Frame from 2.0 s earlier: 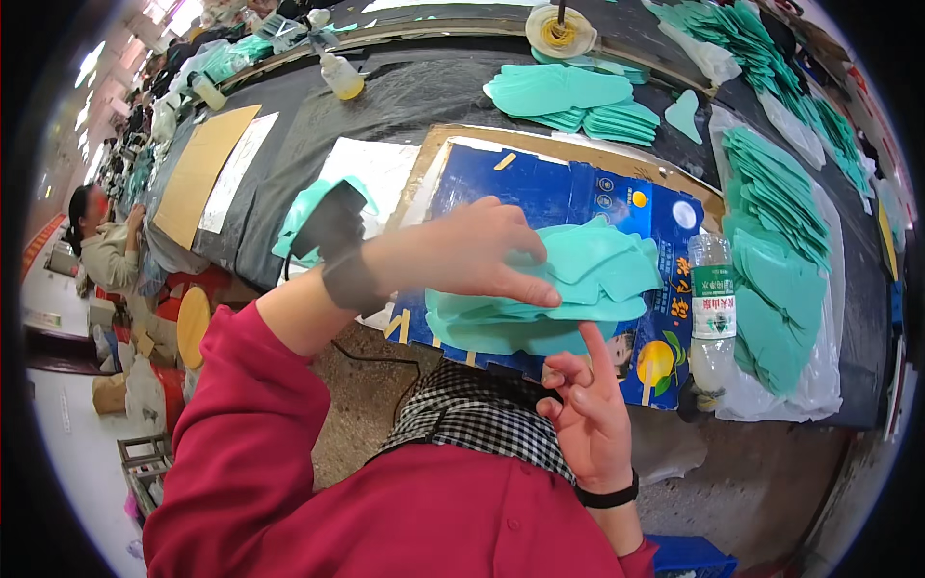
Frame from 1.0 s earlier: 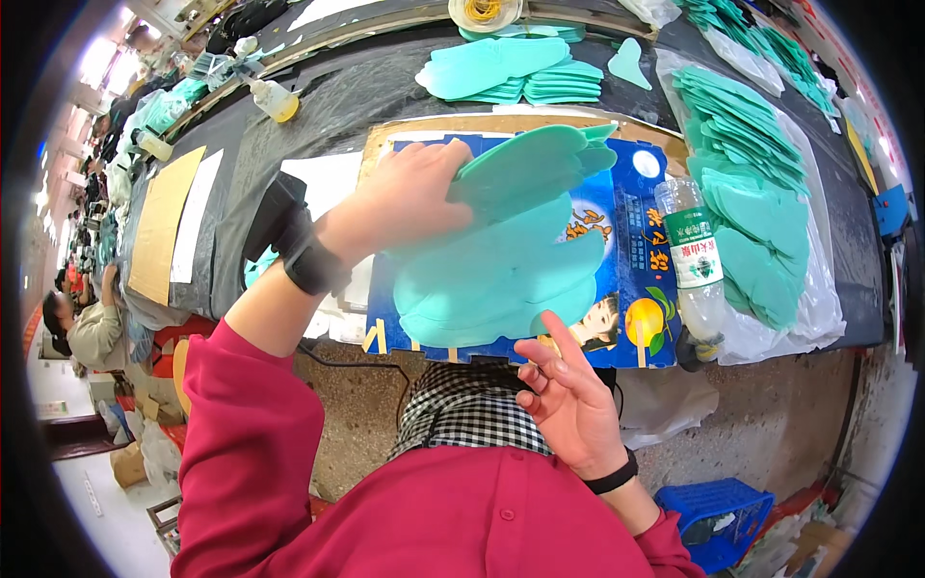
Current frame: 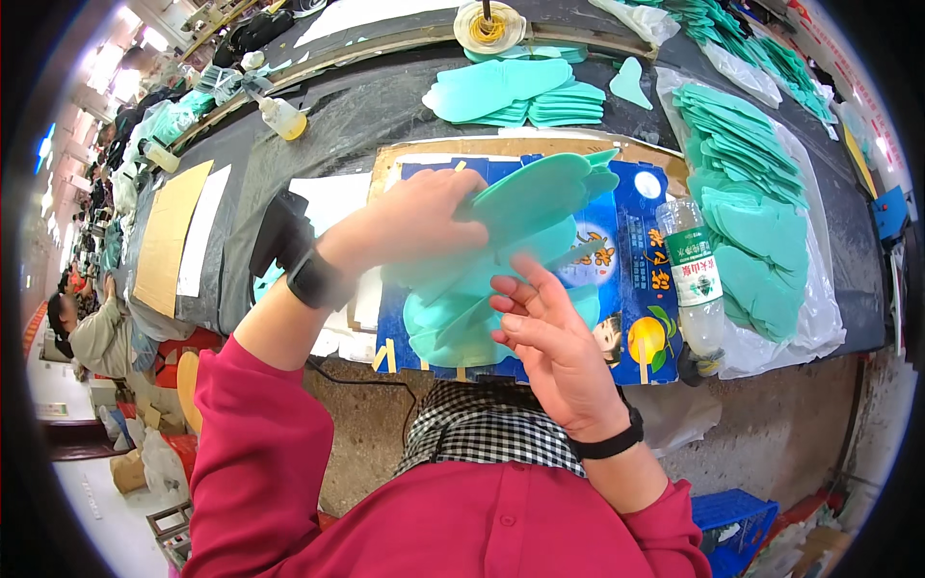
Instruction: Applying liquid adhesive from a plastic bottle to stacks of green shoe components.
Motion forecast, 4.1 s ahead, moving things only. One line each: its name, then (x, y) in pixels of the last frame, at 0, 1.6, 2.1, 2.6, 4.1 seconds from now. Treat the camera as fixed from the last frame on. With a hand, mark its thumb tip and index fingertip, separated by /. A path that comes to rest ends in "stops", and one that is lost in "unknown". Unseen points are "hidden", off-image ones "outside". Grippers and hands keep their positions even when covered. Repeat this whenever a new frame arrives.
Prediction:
stack of layered green shoe pieces: (517, 210) (501, 198) (515, 252) (519, 262) (522, 242)
left hand: (471, 233)/(472, 196) (477, 231)/(461, 192) (492, 233)/(482, 231) (505, 221)/(483, 224) (487, 243)/(484, 209)
right hand: (512, 321)/(516, 262) (506, 285)/(510, 253) (511, 301)/(514, 266) (538, 284)/(531, 267) (494, 280)/(502, 258)

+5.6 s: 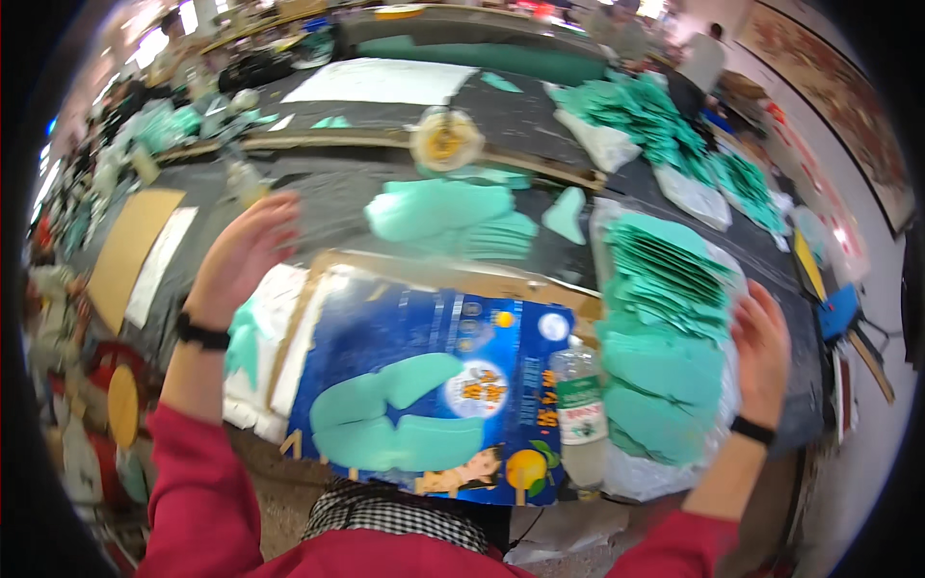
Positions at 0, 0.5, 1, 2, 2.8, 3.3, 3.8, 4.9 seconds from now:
thick stack of notched green shoe pieces: (448, 218) (456, 214) (455, 224) (435, 229) (463, 244) (464, 241) (452, 245) (459, 241)
left hand: (275, 211)/(292, 196) (432, 212)/(413, 177) (440, 198)/(418, 195) (427, 189)/(414, 195) (446, 201)/(424, 209) (448, 203)/(425, 208) (437, 225)/(419, 220) (427, 250)/(422, 206)
right hand: (755, 303)/(754, 285) (778, 484)/(786, 461) (759, 423)/(765, 389) (451, 205)/(469, 182) (471, 214)/(492, 204) (472, 200)/(496, 214) (465, 236)/(485, 220) (483, 266)/(491, 224)

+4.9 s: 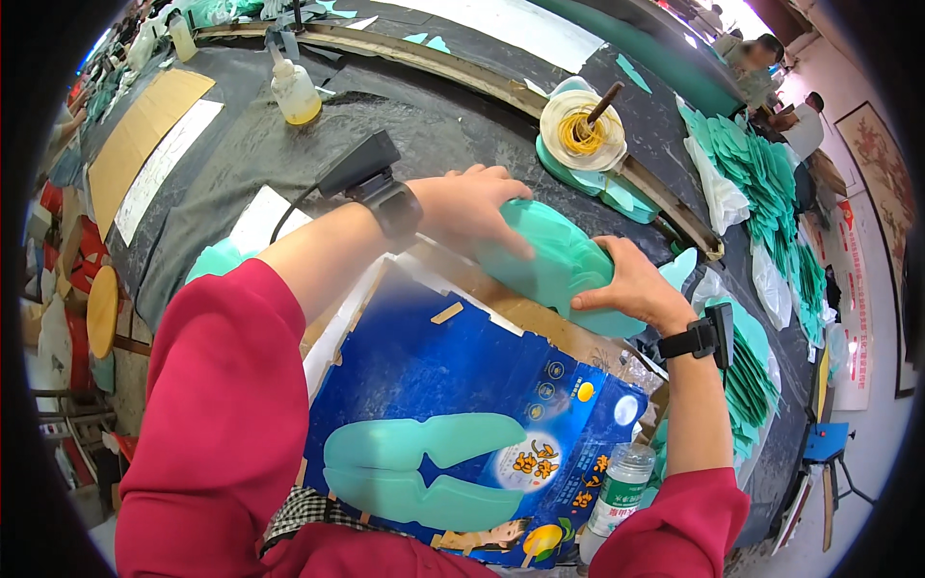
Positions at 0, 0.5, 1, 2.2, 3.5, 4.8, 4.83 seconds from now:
thick stack of notched green shoe pieces: (556, 263) (540, 274) (571, 250) (509, 358) stops
slim bundle of long green shoe pieces: (600, 185) (600, 185) (600, 185) (600, 185) (600, 185) (576, 188) (574, 189)
single notched green shoe piece: hidden hidden (506, 263) (541, 255) hidden hidden hidden
left hand: (521, 266)/(522, 195) (476, 298)/(533, 223) (496, 236)/(562, 182) (431, 346)/(503, 290) (399, 313)/(411, 292) (363, 294)/(376, 280) (362, 296)/(376, 282)
right hand: (576, 307)/(594, 251) (575, 325)/(586, 271) (611, 315)/(622, 257) (580, 297)/(596, 268) (670, 267)/(678, 249) (594, 219)/(611, 236) (589, 223)/(610, 236)

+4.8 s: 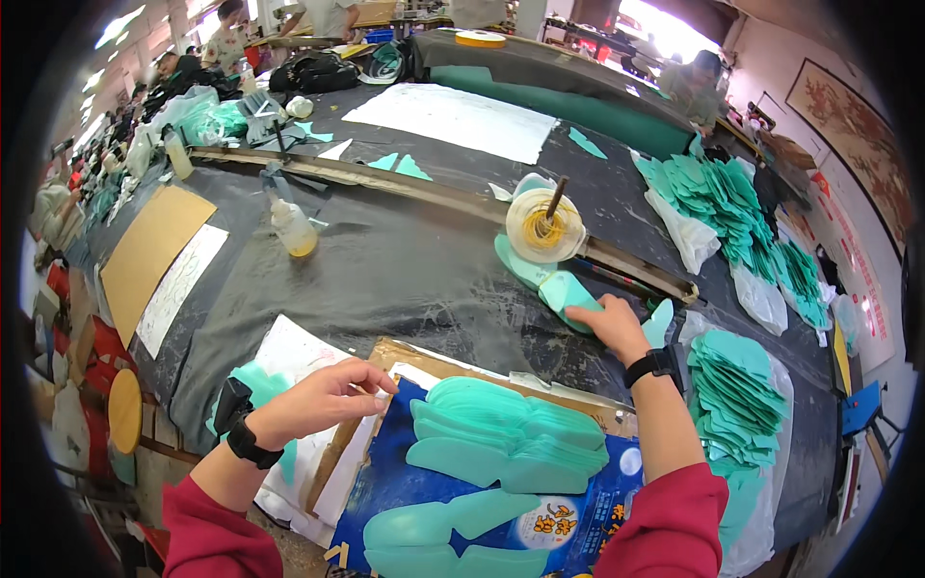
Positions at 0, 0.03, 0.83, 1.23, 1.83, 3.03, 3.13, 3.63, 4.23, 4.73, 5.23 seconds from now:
slim bundle of long green shoe pieces: (549, 282) (548, 282) (551, 388) (380, 482) (299, 522) (257, 539) (270, 542) (298, 518) (385, 536) (390, 574) (412, 573)
small green tag with handwriting: (567, 292) (566, 292) (567, 363) (393, 474) (277, 515) (258, 545) (270, 547) (278, 519) (344, 556) outside outside
yellow rubber band: hidden hidden (558, 331) (396, 464) hidden (252, 547) (265, 545) hidden hidden (464, 575) (482, 567)
left hand: (382, 405)/(392, 392) (382, 407)/(392, 394) (431, 481)/(461, 404) (434, 569)/(463, 487) outside/(329, 563) outside/(293, 570) outside/(303, 571) (278, 555)/(301, 532) outside/(359, 566) outside outside/(406, 577)
right hand: (572, 303)/(594, 311) (569, 307)/(592, 312) (568, 450)/(570, 394) (423, 568)/(469, 483) outside/(232, 576) (275, 559)/(267, 552) (286, 556)/(281, 552) (299, 562)/(300, 555) (382, 564)/(392, 556) (476, 536)/(487, 538) outside

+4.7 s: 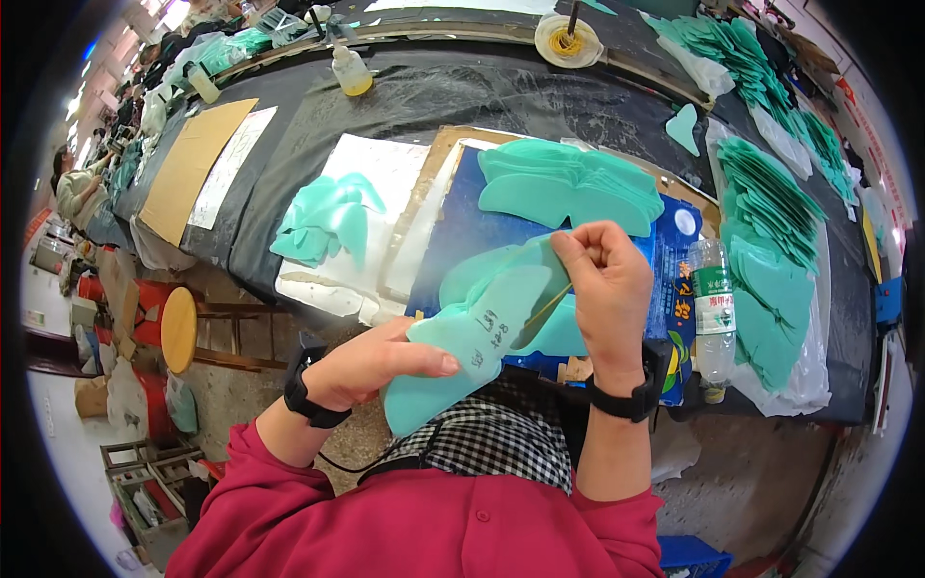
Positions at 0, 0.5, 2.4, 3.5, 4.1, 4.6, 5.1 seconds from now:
slim bundle of long green shoe pieces: (470, 325) (494, 306) (550, 301) (522, 282) (531, 298) (499, 277) (514, 155)
small green tag with handwriting: (488, 321) (491, 302) (830, 336) (823, 318) hidden hidden hidden
yellow rubber band: (549, 303) (567, 289) hidden hidden hidden hidden hidden
left hand: (456, 368)/(475, 352) (458, 340)/(487, 323) (519, 354)/(519, 324) (487, 339)/(481, 308) (499, 356)/(494, 304) (467, 346)/(472, 296) (477, 205)/(478, 180)
right hand: (557, 239)/(568, 247) (576, 317)/(586, 305) (830, 371)/(825, 372) (824, 341)/(824, 341) (804, 348)/(804, 345) (676, 338)/(678, 312) (620, 277)/(622, 259)

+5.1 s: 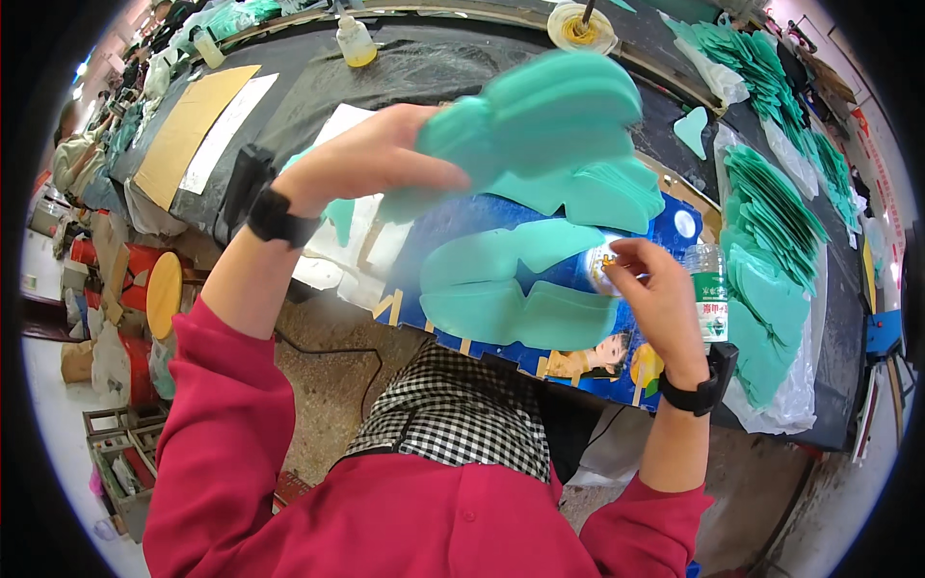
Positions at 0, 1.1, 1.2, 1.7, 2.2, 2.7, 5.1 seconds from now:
slim bundle of long green shoe pieces: (513, 130) (579, 163) (577, 161) (564, 149) stops
clear plastic glue bottle with green label: (707, 301) (707, 301) (707, 301) (707, 305) (707, 310) (765, 331) (744, 337)
left hand: (467, 178)/(473, 154) (528, 203)/(554, 143) (528, 198)/(556, 134) (510, 203)/(523, 175) (504, 231)/(528, 215) (501, 232)/(534, 203) unknown
right hand: (614, 270)/(618, 252) (573, 241)/(578, 211) (567, 230)/(576, 209) (654, 242)/(663, 227) (693, 316)/(720, 301) (791, 355)/(782, 308) (773, 356)/(755, 286)

